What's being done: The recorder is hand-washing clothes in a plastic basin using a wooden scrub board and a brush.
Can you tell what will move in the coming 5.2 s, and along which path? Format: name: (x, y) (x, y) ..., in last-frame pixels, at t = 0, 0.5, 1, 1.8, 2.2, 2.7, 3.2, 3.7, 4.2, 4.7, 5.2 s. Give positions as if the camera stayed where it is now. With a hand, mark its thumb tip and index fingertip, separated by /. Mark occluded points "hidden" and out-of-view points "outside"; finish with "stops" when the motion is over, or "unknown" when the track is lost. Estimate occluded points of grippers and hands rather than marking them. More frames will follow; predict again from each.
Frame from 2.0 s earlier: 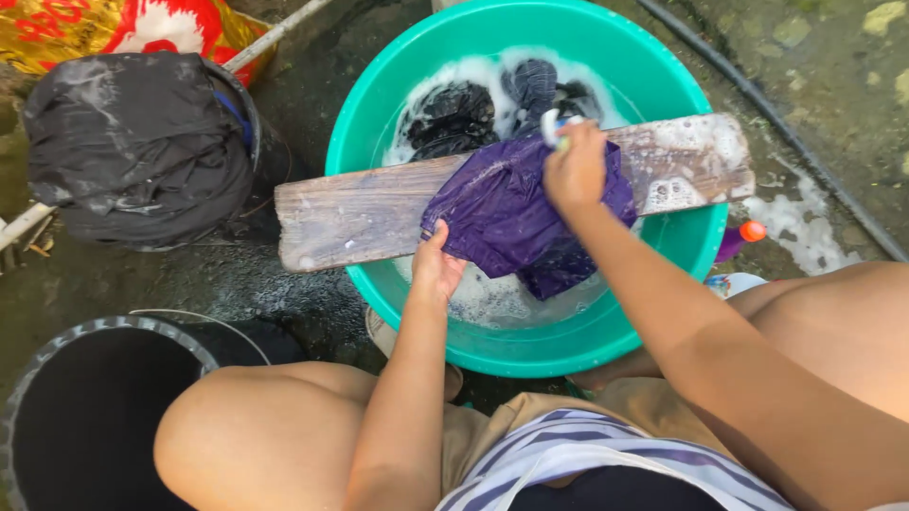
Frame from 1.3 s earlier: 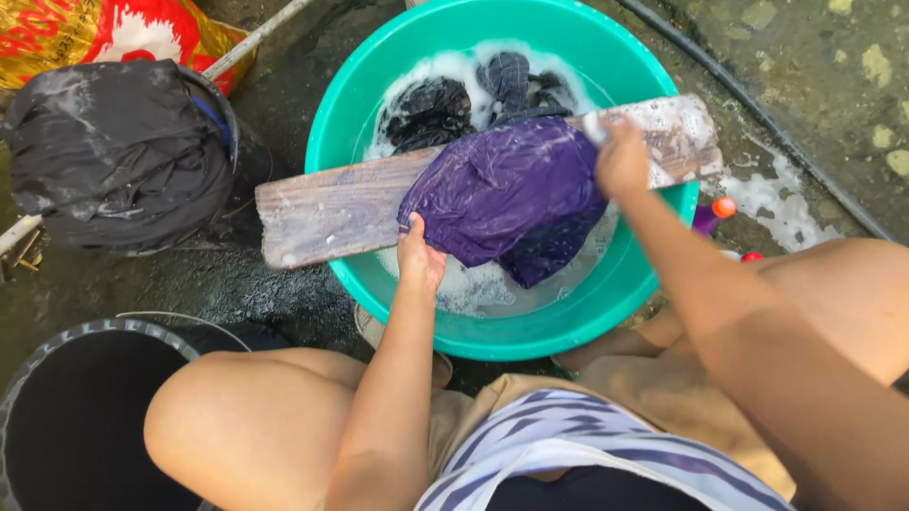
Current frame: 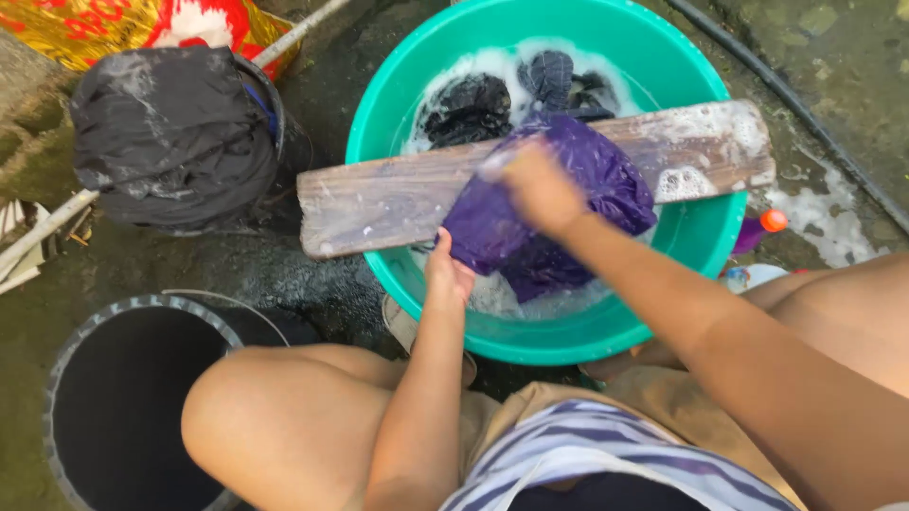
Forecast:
purple garment: (554, 206) (534, 213) (534, 206) (527, 232) (513, 248) (554, 264) (496, 274) (514, 271) (578, 234) (553, 189) (554, 192)
white multicolored scrub brush: (508, 165) (547, 108) (595, 149) (678, 139) (678, 139) (678, 139) (678, 139) (678, 139) (678, 139) (681, 124) (430, 198)
left hand: (442, 227)/(457, 222) (439, 229)/(456, 223) (435, 225)/(449, 219) (435, 240)/(447, 241) (583, 265)/(502, 237) (537, 287)/(529, 272) (500, 320)/(492, 308) (516, 319)/(522, 315) (492, 281)/(471, 257) (472, 209)/(451, 215) (453, 217)/(441, 195)
right hand: (507, 182)/(483, 174) (532, 118)/(530, 103) (591, 154)/(584, 155) (579, 184)/(590, 155) (546, 214)/(554, 208) (607, 234)/(621, 226) (539, 315)/(540, 309) (551, 308)/(553, 299) (716, 192)/(669, 195) (651, 127)/(665, 106) (443, 214)/(427, 192)

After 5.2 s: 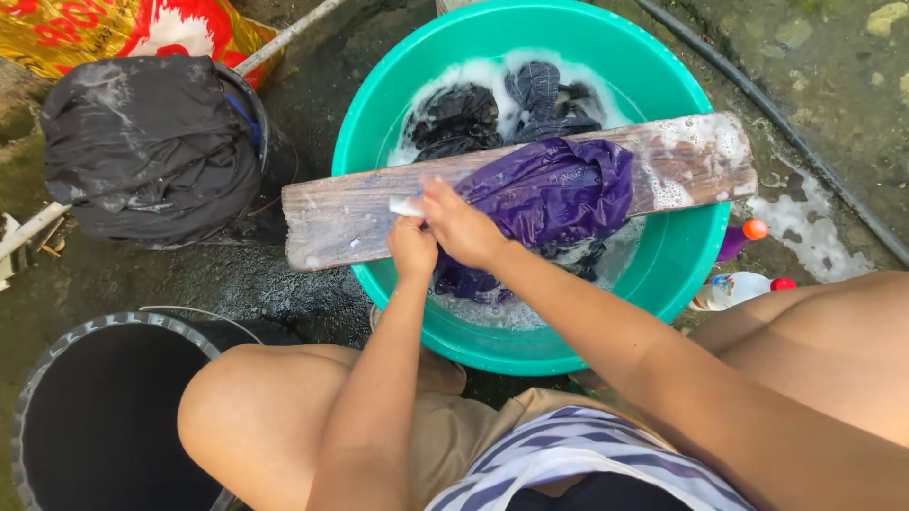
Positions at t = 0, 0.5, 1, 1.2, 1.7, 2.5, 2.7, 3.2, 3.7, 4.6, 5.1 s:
purple garment: (540, 199) (559, 189) (527, 204) (530, 200) (552, 225) (535, 276) (532, 264) (523, 285) (515, 214) (550, 203) (545, 202)
white multicolored scrub brush: (418, 207) (455, 187) (540, 152) (528, 162) (558, 206) (617, 267) (522, 312) (634, 288) (590, 167) (476, 169) (435, 208)
left hand: (441, 224)/(429, 203) (444, 222)/(438, 214) (449, 223)/(440, 214) (447, 220)/(439, 213) (500, 206)/(495, 197) (479, 243)/(489, 236) (532, 258)/(537, 240) (414, 263)/(426, 260) (420, 221)/(423, 215) (443, 227)/(435, 204) (440, 229)/(427, 204)
right hand: (430, 223)/(414, 201) (477, 191)/(468, 175) (552, 165)/(538, 153) (538, 180)/(539, 159) (570, 205)/(550, 159) (631, 290)/(608, 233) (540, 321)/(498, 275) (663, 297)/(622, 268) (590, 182)/(581, 150) (469, 185)/(478, 173) (433, 235)/(433, 200)

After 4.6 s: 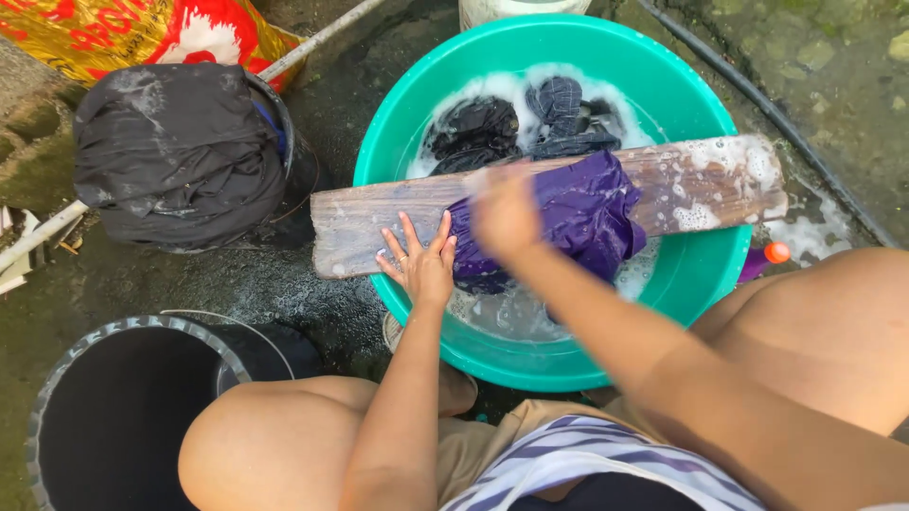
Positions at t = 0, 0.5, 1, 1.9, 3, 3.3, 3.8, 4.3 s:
purple garment: (561, 220) (555, 219) (542, 225) (525, 234) (552, 220) (555, 213) (614, 236) (571, 309)
white multicolored scrub brush: (487, 185) (446, 222) (464, 248) (707, 194) (707, 176) (729, 218) stops
left hand: (453, 241)/(445, 218) (450, 243)/(437, 217) (440, 245)/(424, 218) (407, 156)/(404, 163) (467, 246)/(449, 224) (494, 219)/(495, 233) (723, 361)/(716, 351) (603, 347)/(586, 223)
right hand: (480, 200)/(489, 188) (442, 248)/(443, 214) (494, 251)/(480, 217) (634, 174)/(640, 172) (681, 182)/(705, 147) (561, 271)/(563, 273) (566, 233)/(552, 224) (611, 255)/(580, 256)

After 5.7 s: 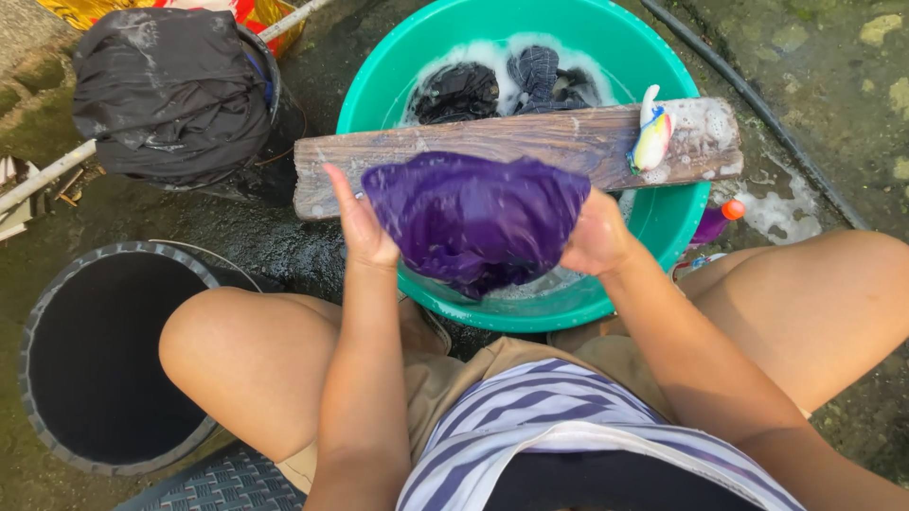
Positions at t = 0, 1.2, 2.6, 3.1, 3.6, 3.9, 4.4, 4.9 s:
purple garment: (476, 220) (573, 150) (529, 175) (518, 179) (522, 159) (522, 225) (508, 249) (503, 262)
white multicolored scrub brush: (652, 133) hidden (507, 132) (649, 127) stops
left hand: (337, 157)/(410, 145) (489, 205)/(500, 191) (439, 169)/(442, 175) (483, 176)/(487, 180) (488, 248)/(485, 195) (507, 230)/(507, 212) (484, 259)/(467, 225) (489, 226)/(487, 238)
right hand: (556, 182)/(519, 176) (730, 104)/(635, 62) (508, 155)/(492, 137) (520, 175)/(524, 107) (518, 113)/(548, 109) (514, 263)/(493, 128) (540, 247)/(548, 236) (524, 227)/(543, 234)

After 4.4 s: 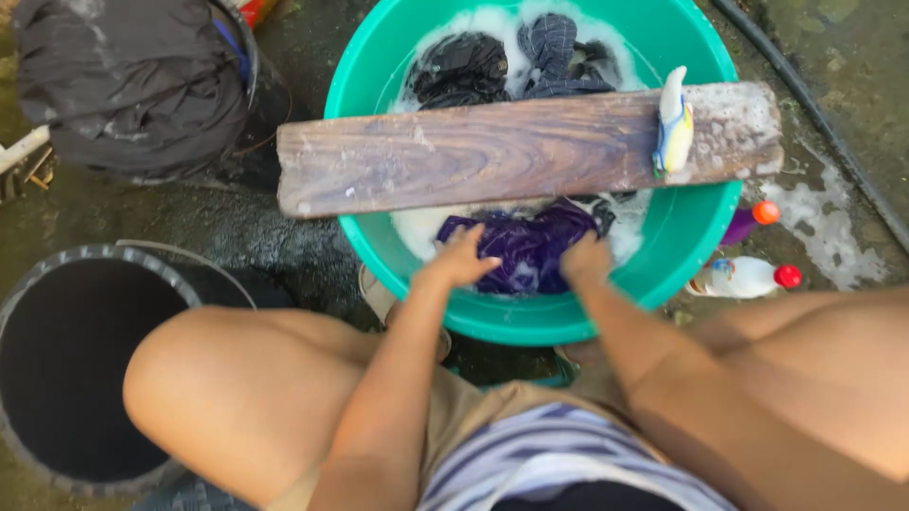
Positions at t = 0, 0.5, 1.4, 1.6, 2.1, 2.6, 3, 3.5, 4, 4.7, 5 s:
purple garment: (523, 248) (517, 260) (469, 241) (504, 218) (574, 211) (532, 218) (517, 235) (301, 140) (167, 79) stops
left hand: (497, 262)/(480, 224) (502, 224)/(499, 233) (521, 287)/(468, 209) (518, 235)/(449, 195) (570, 211)/(554, 176) (499, 187)/(511, 191) (518, 207)/(532, 234) (202, 133)/(199, 115) (176, 74)/(105, 59) (269, 78)/(189, 59) (497, 187)/(536, 175)
right hand: (556, 246)/(565, 234) (539, 224)/(559, 230) (484, 220)/(485, 215) (517, 190)/(510, 183) (589, 180)/(561, 181) (582, 168)/(564, 166) (542, 205)/(535, 192) (356, 85)/(359, 102) (196, 89)/(169, 44) (452, 243)/(447, 239) (610, 218)/(613, 199)

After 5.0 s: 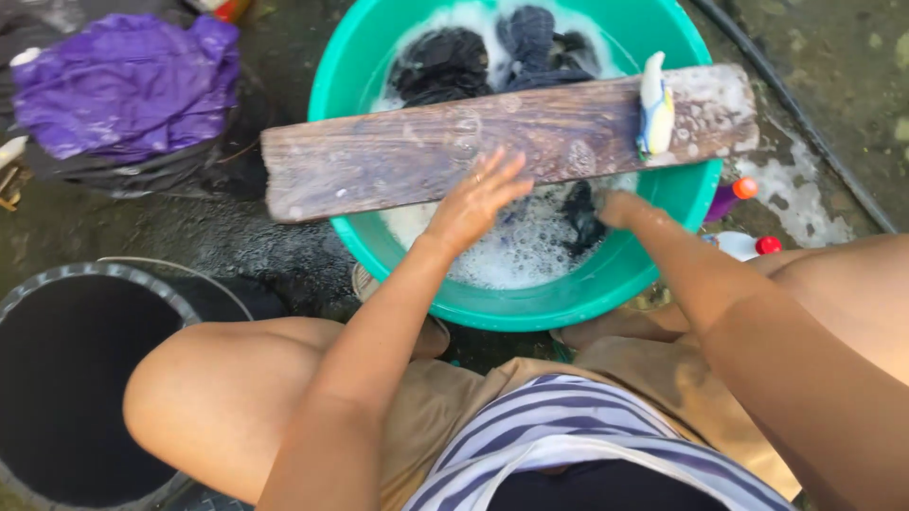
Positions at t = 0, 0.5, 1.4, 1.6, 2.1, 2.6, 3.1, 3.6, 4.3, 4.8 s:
small black garment: (582, 220) (502, 277) (524, 226) (496, 199) (486, 258) (490, 239) (543, 226) (578, 207) (538, 231) (548, 206)
left hand: (486, 197)/(526, 184) (489, 244)/(498, 232) (401, 170)/(388, 185) (445, 112)/(459, 142) (504, 184)/(487, 183) (483, 177)/(481, 173) (539, 206)/(523, 221) (462, 211)/(465, 212) (562, 332)/(529, 301) (534, 203)/(451, 170)
right hand: (593, 214)/(594, 195) (505, 273)/(497, 249) (630, 212)/(650, 222) (606, 239)/(612, 226) (559, 257)/(563, 244) (509, 229)/(490, 234) (559, 216)/(545, 212) (729, 153)/(714, 144) (503, 202)/(474, 214) (457, 228)/(456, 197)

